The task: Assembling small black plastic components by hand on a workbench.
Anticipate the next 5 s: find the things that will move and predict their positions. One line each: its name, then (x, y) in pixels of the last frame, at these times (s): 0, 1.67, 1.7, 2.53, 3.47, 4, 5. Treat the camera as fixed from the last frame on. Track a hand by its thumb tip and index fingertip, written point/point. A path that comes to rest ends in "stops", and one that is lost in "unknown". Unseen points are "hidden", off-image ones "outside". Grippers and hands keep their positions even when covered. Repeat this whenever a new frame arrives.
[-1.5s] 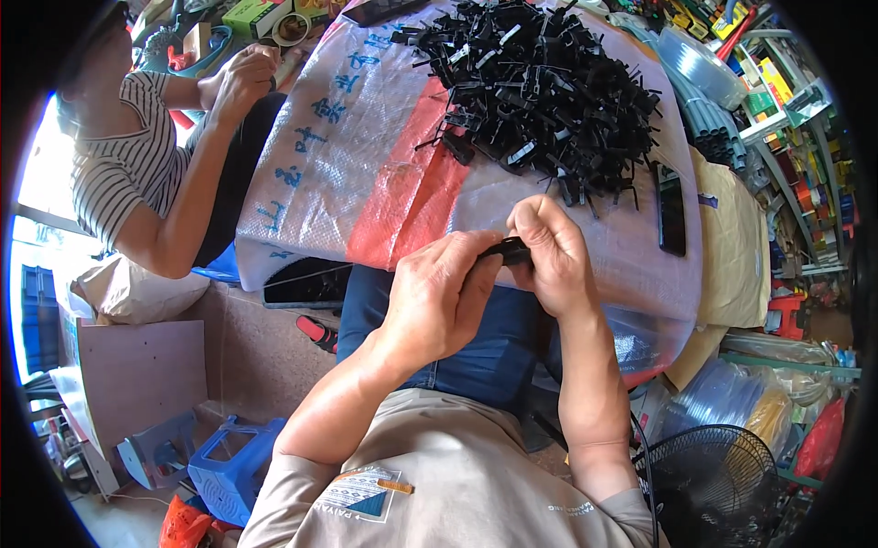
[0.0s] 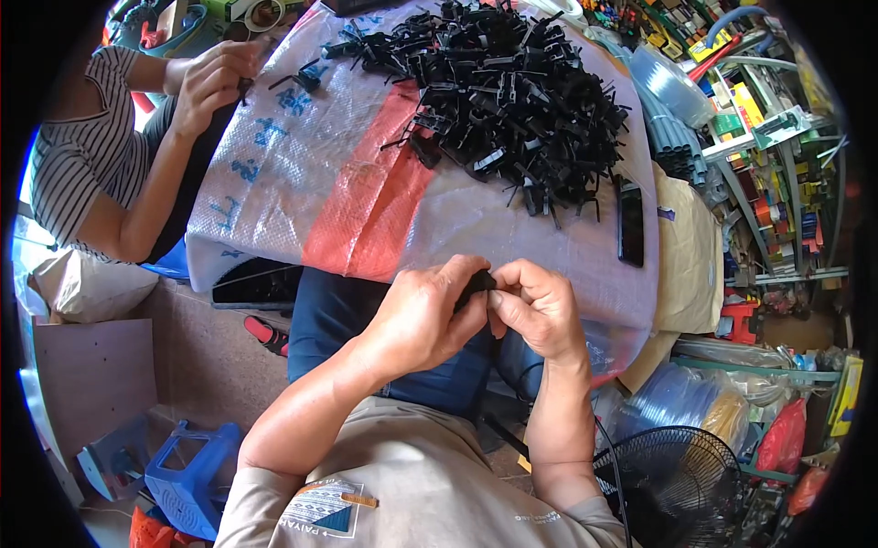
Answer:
black plastic clip: (479, 284) (445, 247) (444, 248) (442, 267) (317, 204) hidden hidden
bunch of black plastic clips: hidden (405, 295) (406, 295) hidden (303, 240) (380, 249) hidden
black plastic clip: hidden hidden hidden hidden (413, 158) (483, 181) (439, 232)
left hand: (479, 299)/(481, 266) (447, 245)/(462, 251) (445, 243)/(463, 247) (462, 276)/(457, 257) (281, 202)/(297, 177) (410, 212)/(404, 205) (440, 247)/(438, 220)
right hand: (493, 296)/(488, 290) (478, 273)/(475, 263) (473, 279)/(468, 270) (479, 260)/(477, 254) (428, 170)/(424, 153) (510, 158)/(503, 167) (467, 238)/(460, 224)

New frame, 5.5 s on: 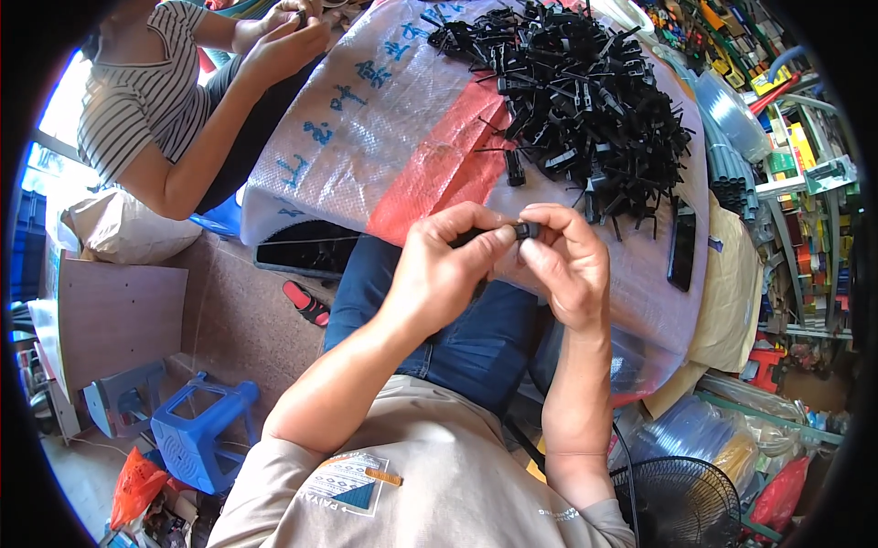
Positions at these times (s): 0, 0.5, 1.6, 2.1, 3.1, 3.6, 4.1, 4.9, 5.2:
black plastic clip: (519, 232) (488, 272) hidden hidden hidden hidden hidden hidden hidden
black plastic clip: (514, 167) (514, 167) (525, 165) (553, 190) (532, 270) (540, 272) (523, 254) (459, 208) (454, 215)
left hand: (507, 235)/(510, 239) (485, 292)/(481, 265) (313, 289)/(338, 293) (291, 255)/(297, 256) (513, 289)/(519, 273) (528, 279)/(531, 267) (523, 273)/(514, 250) (475, 175)/(477, 188) (472, 174)/(484, 178)
right hand: (535, 245)/(529, 226) (506, 284)/(497, 277) (521, 174)/(534, 150) (577, 199)/(575, 181) (535, 280)/(531, 265) (551, 283)/(545, 272) (539, 267)/(534, 259) (535, 194)/(536, 182) (582, 182)/(589, 162)

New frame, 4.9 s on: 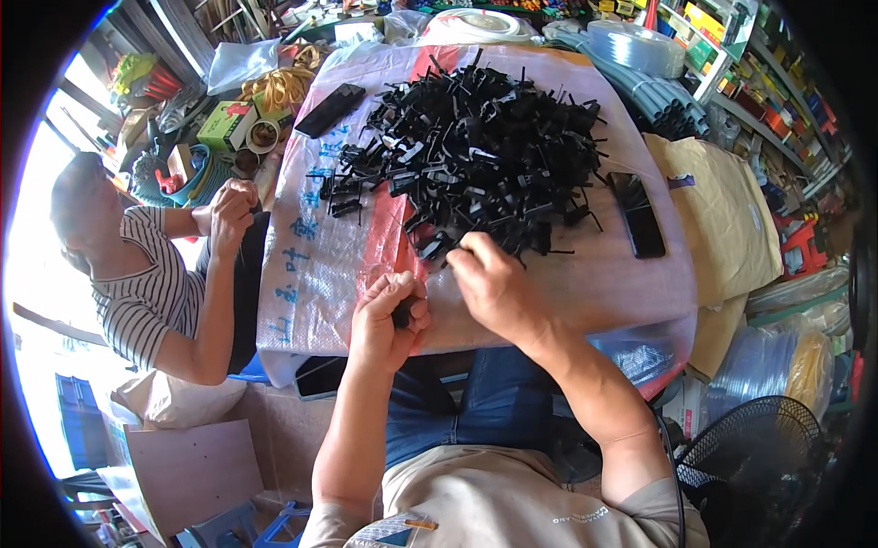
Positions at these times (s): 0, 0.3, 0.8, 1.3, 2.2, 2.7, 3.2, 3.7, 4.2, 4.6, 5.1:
black plastic clip: hidden (465, 236) (467, 291) (460, 317) (474, 350) (476, 364) (430, 361) hidden hidden hidden hidden
black plastic clip: hidden hidden hidden (499, 285) (499, 285) (499, 285) (511, 278) (495, 323) (481, 336) (482, 339) (484, 355)
left hand: (403, 281)/(410, 289) (403, 280)/(416, 276) (471, 324)/(449, 277) (462, 326)/(460, 315) (466, 361)/(471, 348) (479, 379)/(474, 355) (418, 323)/(428, 327) (496, 348)/(480, 312) (484, 344)/(480, 334) (485, 351)/(479, 344) (488, 371)/(485, 341)
right hand: (463, 266)/(457, 257) (484, 240)/(480, 220) (477, 257)/(487, 271) (482, 311)/(473, 302) (486, 356)/(481, 352) (493, 372)/(490, 364) (530, 285)/(531, 267) (516, 297)/(514, 304) (502, 338)/(493, 325) (505, 345)/(497, 334) (504, 360)/(503, 359)

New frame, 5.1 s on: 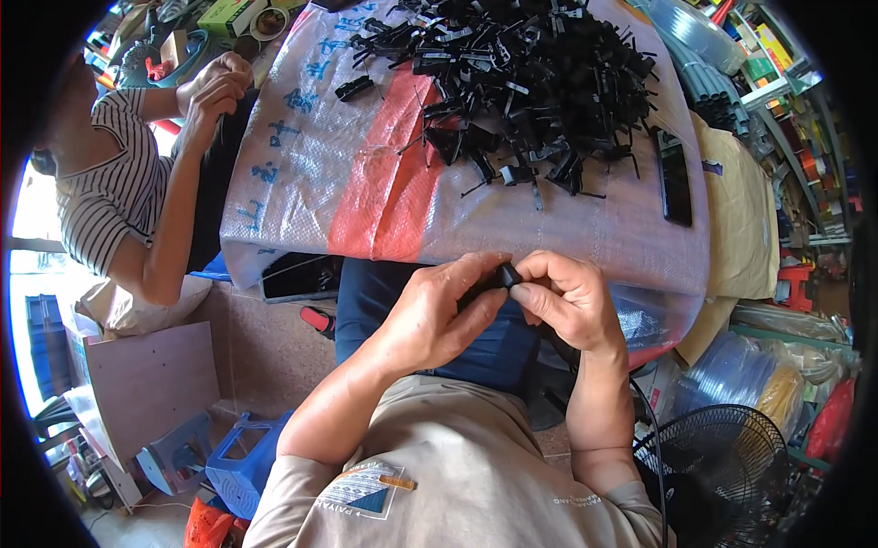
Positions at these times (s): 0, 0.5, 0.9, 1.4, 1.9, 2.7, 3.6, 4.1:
black plastic clip: (502, 277) (470, 265) (430, 283) hidden hidden hidden hidden hidden
black plastic clip: hidden hidden (539, 171) (516, 229) (522, 250) (478, 272) (421, 240) hidden
black plastic clip: hidden hidden hidden hidden hidden hidden (469, 195) (479, 238)
left hand: (499, 298)/(503, 260) (478, 279)/(483, 254) (440, 233)/(446, 233) (525, 248)/(510, 222) (513, 263)/(515, 254) (484, 290)/(478, 267) (444, 239)/(445, 201) (472, 260)/(475, 231)
right hand: (518, 288)/(516, 286) (497, 276)/(493, 264) (545, 174)/(539, 149) (550, 232)/(534, 214) (538, 255)/(528, 239) (500, 277)/(498, 272) (503, 221)/(487, 210) (490, 241)/(494, 220)

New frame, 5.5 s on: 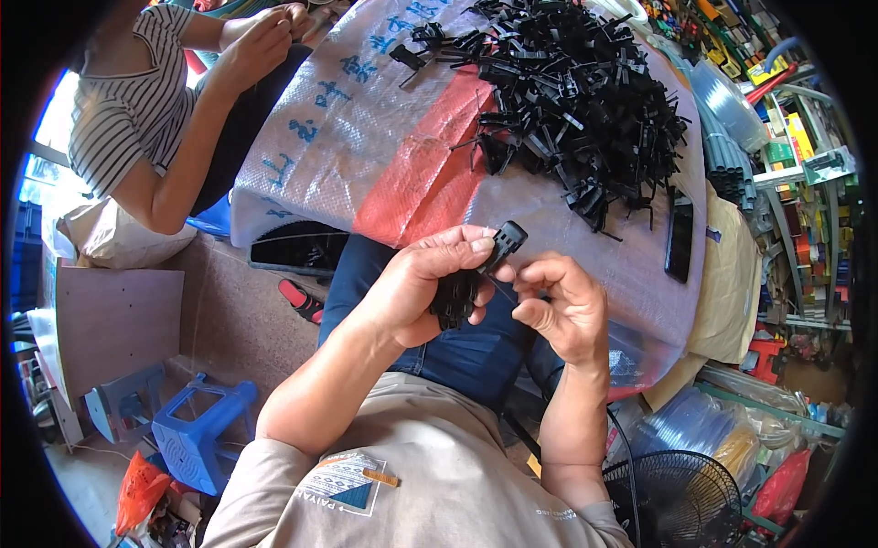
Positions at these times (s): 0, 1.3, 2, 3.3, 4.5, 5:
black plastic clip: (503, 244) (325, 300) hidden hidden hidden hidden
black plastic clip: hidden (563, 174) (461, 232) (497, 286) (507, 285) (446, 241)
left hand: (482, 241)/(498, 244) (314, 276)/(335, 276) (461, 274)/(456, 231) (492, 304)/(477, 295) (500, 296)/(500, 278) (427, 213)/(441, 228)
right hand: (518, 308)/(526, 279) (569, 193)/(567, 201) (497, 269)/(500, 259) (514, 300)/(516, 299) (523, 296)/(522, 277) (557, 241)/(575, 225)

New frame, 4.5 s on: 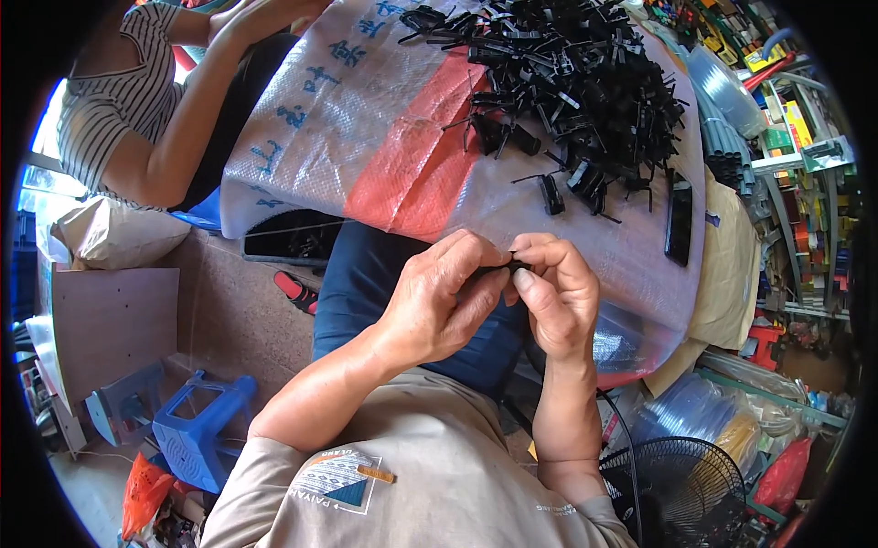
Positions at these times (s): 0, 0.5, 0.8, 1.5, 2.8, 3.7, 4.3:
black plastic clip: (505, 267) (440, 222) (443, 240) hidden hidden hidden hidden
black plastic clip: (550, 193) (550, 193) (549, 211) (533, 249) (545, 286) (510, 266) hidden
black plastic clip: hidden hidden hidden hidden hidden (591, 205) (545, 238)
left hand: (497, 279)/(498, 260) (420, 193)/(435, 210) (439, 189)/(455, 186) (533, 265)/(528, 249) (542, 307)/(552, 275) (548, 216)/(526, 232) (552, 254)/(554, 219)
right hand: (522, 279)/(521, 259) (556, 223)/(574, 206) (565, 224)/(564, 208) (549, 260)/(546, 238) (555, 300)/(551, 294) (607, 233)/(611, 232) (565, 244)/(567, 229)

